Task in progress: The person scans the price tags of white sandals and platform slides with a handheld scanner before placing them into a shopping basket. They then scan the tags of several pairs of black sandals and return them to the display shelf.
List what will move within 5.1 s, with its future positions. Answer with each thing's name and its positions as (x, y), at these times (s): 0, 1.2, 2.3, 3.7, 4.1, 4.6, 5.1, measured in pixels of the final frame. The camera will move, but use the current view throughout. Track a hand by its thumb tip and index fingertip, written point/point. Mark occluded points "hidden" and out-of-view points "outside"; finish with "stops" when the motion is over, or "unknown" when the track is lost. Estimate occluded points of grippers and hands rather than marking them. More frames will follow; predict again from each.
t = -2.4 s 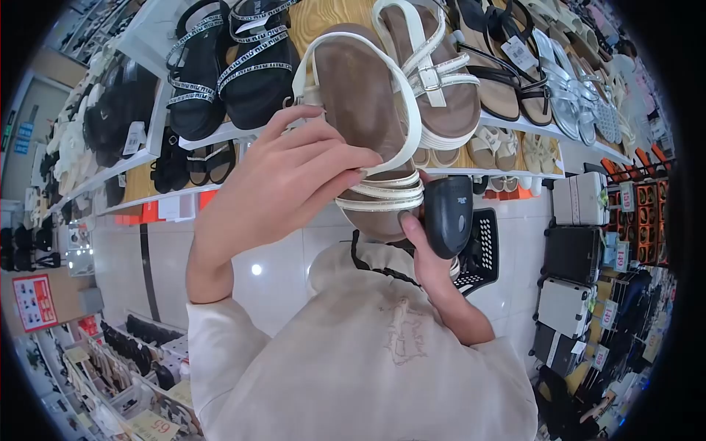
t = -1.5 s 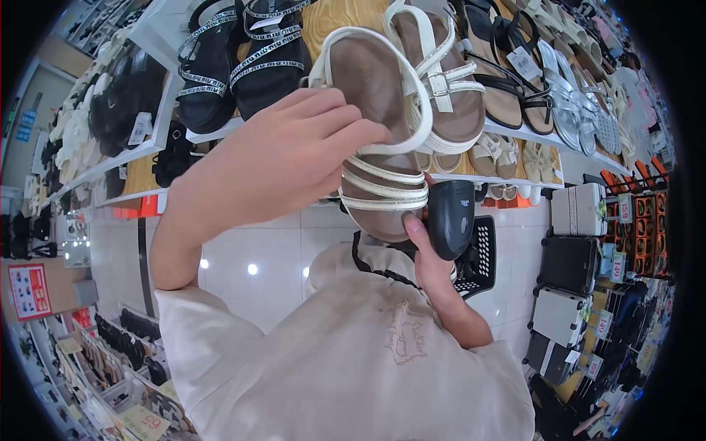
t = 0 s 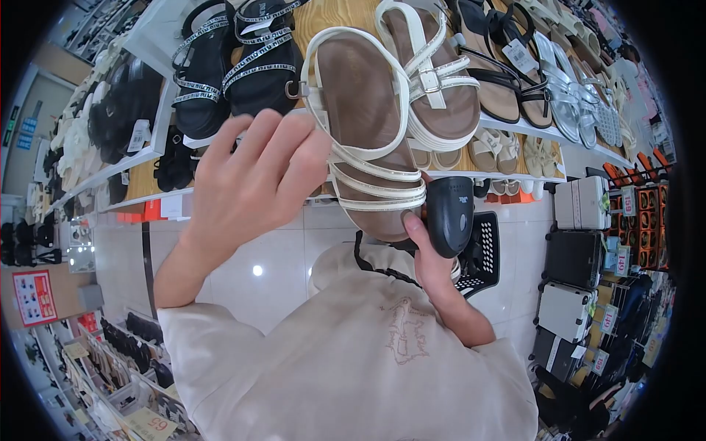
black handheld barcode scanner: (449, 214) (448, 215) (503, 181) (489, 192) (496, 190) (493, 184) (526, 182)
white strappy sandal with brown footbed: (364, 132) (362, 126) (344, 79) (374, 89) (366, 92) (352, 63) (349, 54)
white strappy sandal with brown footbed: (434, 75) (434, 75) (442, 77) (438, 47) (443, 74) (443, 72) (460, 73)
left hand: (307, 157)/(315, 137) (334, 201)/(325, 166) (305, 134)/(343, 146) (433, 193)/(361, 159) (392, 185)/(351, 123) (338, 129)/(347, 115) (321, 131)/(343, 141)
right hand: (405, 217)/(428, 177) (401, 217)/(424, 176) (459, 172)/(464, 137) (435, 189)/(455, 157) (442, 192)/(458, 146) (440, 197)/(448, 153) (492, 184)/(485, 154)

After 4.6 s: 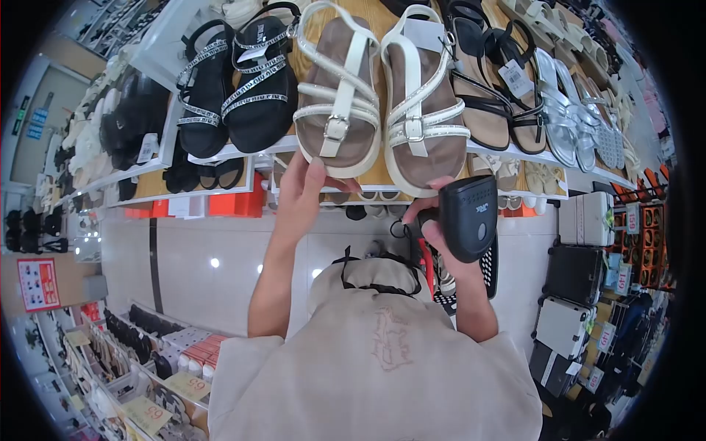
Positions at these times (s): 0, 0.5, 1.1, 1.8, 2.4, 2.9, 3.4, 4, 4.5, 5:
black handheld barcode scanner: (468, 216) (499, 218) (489, 241) (408, 268) (371, 283) (378, 287) (485, 262) (460, 260) (429, 308) (457, 281)
white strappy sandal with brown footbed: (424, 105) (435, 109) (437, 127) (409, 130) (400, 137) (404, 137) (396, 184) (413, 222) (377, 236) (363, 253)
left hand: (321, 161)/(334, 143) (307, 162)/(330, 169) (448, 215)/(431, 160) (381, 198)/(385, 167) (354, 188)/(403, 191) (351, 196)/(395, 197) (346, 247)/(347, 208) (377, 272)/(374, 213) (355, 244)/(354, 205) (337, 247)/(350, 218)
right hand: (415, 226)/(426, 185) (461, 220)/(460, 188) (458, 247)/(461, 224) (392, 264)/(399, 222) (369, 280)/(365, 238) (372, 291)/(370, 245) (444, 254)/(470, 217) (421, 255)/(444, 226) (406, 310)/(409, 274) (429, 284)/(432, 242)

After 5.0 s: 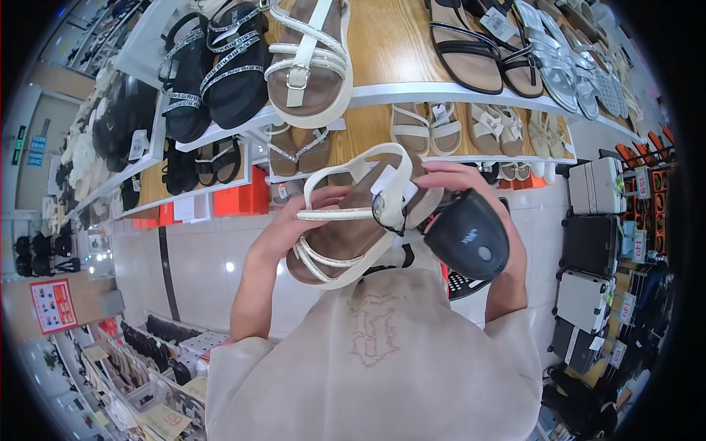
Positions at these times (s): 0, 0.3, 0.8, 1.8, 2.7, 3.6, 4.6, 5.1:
black handheld barcode scanner: (467, 235) (445, 243) (462, 204) (459, 183) (443, 230) (479, 255) (479, 177) (458, 125)
white strappy sandal with brown footbed: (359, 218) (351, 229) (350, 215) (353, 247) (319, 242) (344, 222) (401, 71) (395, 52)
left hand: (330, 215)/(344, 186) (339, 221)/(353, 200) (340, 199)/(350, 184) (336, 238)/(344, 220) (291, 251)/(299, 215) (307, 244)/(307, 198) (325, 146)/(331, 134) (364, 45)/(344, 7)
right hand: (435, 243)/(432, 192) (432, 257)/(410, 210) (451, 240)/(440, 169) (441, 216)/(441, 187) (455, 249)/(451, 221) (458, 281)/(437, 235) (425, 179)/(438, 143) (414, 139)/(419, 106)

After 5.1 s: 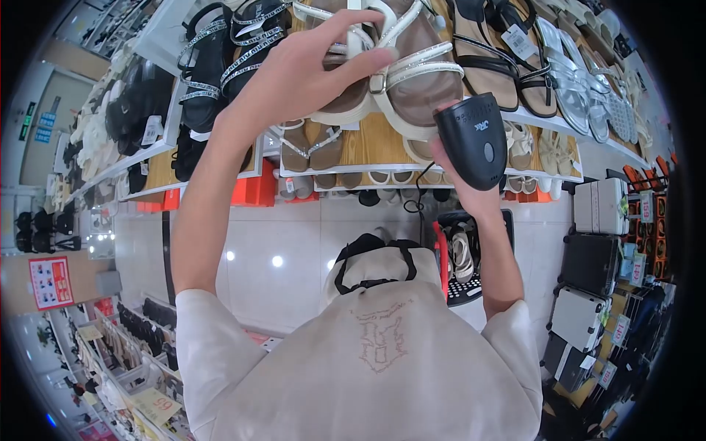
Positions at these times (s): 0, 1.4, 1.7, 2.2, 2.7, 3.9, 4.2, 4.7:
black handheld barcode scanner: (473, 140) (365, 400) (376, 403) (492, 419) (539, 325) (537, 335) (543, 335) (522, 351)
white strappy sandal with brown footbed: (340, 61) (296, 357) (322, 378) (436, 384) (508, 277) (498, 248) (498, 248) (493, 255)
white strappy sandal with brown footbed: (417, 61) (334, 364) (354, 379) (469, 388) (527, 288) (514, 251) (514, 251) (510, 256)
left hand: (393, 56)/(375, 15) (331, 381)/(325, 366) (346, 391)/(343, 381) (452, 407)/(454, 392) (517, 305)/(508, 301) (495, 289)/(496, 282) (450, 270)/(433, 268) (447, 280)/(448, 294)
right hand: (429, 149)/(437, 118) (350, 408)/(351, 386) (369, 413)/(374, 393) (482, 429)/(477, 411) (540, 333)/(541, 321) (540, 343)/(541, 327) (546, 343)/(547, 327) (526, 357)/(526, 343)

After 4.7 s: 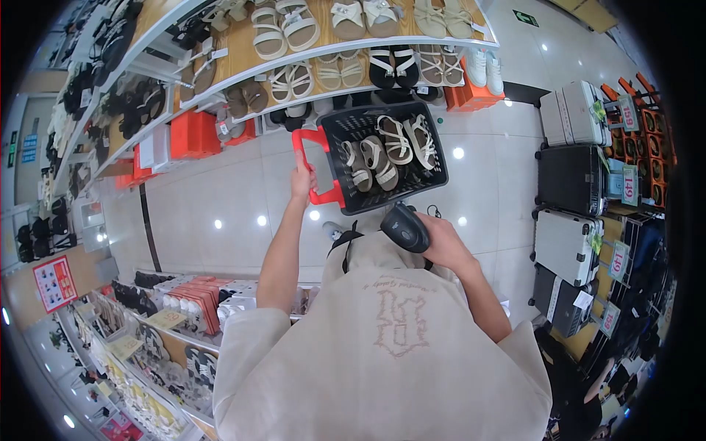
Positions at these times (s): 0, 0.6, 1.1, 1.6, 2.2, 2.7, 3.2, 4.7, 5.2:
black handheld barcode scanner: (405, 228) (304, 254) (270, 273) (261, 284) (298, 261) (317, 225) (300, 192) (184, 174) (160, 182)
white strappy sandal with brown footbed: (395, 140) (333, 159) (285, 191) (280, 192) (277, 183) (266, 188) (251, 194) (162, 208) (140, 205)
white strappy sandal with brown footbed: (421, 141) (362, 145) (308, 165) (302, 164) (283, 157) (267, 168) (250, 182) (178, 198) (158, 202)
black shopping basket with red handle: (382, 155) (334, 171) (298, 197) (294, 201) (298, 190) (289, 187) (274, 191) (180, 198) (156, 198)
left hand: (297, 151)/(312, 170) (251, 214)/(271, 223) (241, 267)/(261, 267) (238, 256)/(245, 267) (277, 258)/(298, 256) (292, 239)/(323, 233) (290, 222)/(310, 221) (184, 202)/(192, 199) (159, 206)/(168, 202)
right hand: (416, 240)/(408, 217) (312, 267)/(305, 246) (280, 283)/(272, 266) (271, 291)/(264, 277) (307, 271)/(302, 254) (327, 232)/(318, 217) (311, 199)/(303, 185) (184, 186)/(188, 169) (161, 188)/(160, 173)

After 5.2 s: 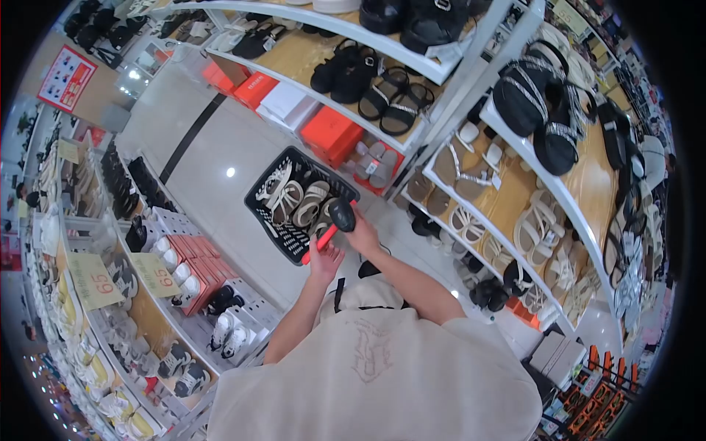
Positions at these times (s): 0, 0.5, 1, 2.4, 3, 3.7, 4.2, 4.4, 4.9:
black handheld barcode scanner: (342, 214) (309, 190) (277, 166) (299, 117) (332, 85) (354, 60) (366, 72) (338, 73) (314, 86)
white strappy sandal with brown footbed: (287, 202) (262, 175) (229, 152) (202, 47) stops
white strappy sandal with brown footbed: (274, 184) (254, 164) (226, 144) hidden hidden hidden (205, 67) stops
black shopping basket with red handle: (300, 204) (277, 181) (246, 162) (214, 76) stops
white platform slide with bow: hidden hidden outside outside (251, 83) (309, 104) (330, 91) (327, 96) (325, 96)
left hand: (315, 235)/(329, 242) (288, 214)/(298, 224) (258, 189)/(264, 199) outside (161, 54)/(180, 42) (221, 41)/(240, 43) (251, 34)/(255, 22) (255, 32)/(261, 24) (255, 19)/(273, 18)
right hand: (341, 226)/(349, 205) (314, 202)/(316, 181) (277, 177)/(282, 162) (290, 127)/(295, 118) (302, 90)/(315, 75) (333, 60)/(349, 48) (354, 64)/(370, 54) (321, 69)/(355, 55) (285, 99)/(335, 62)

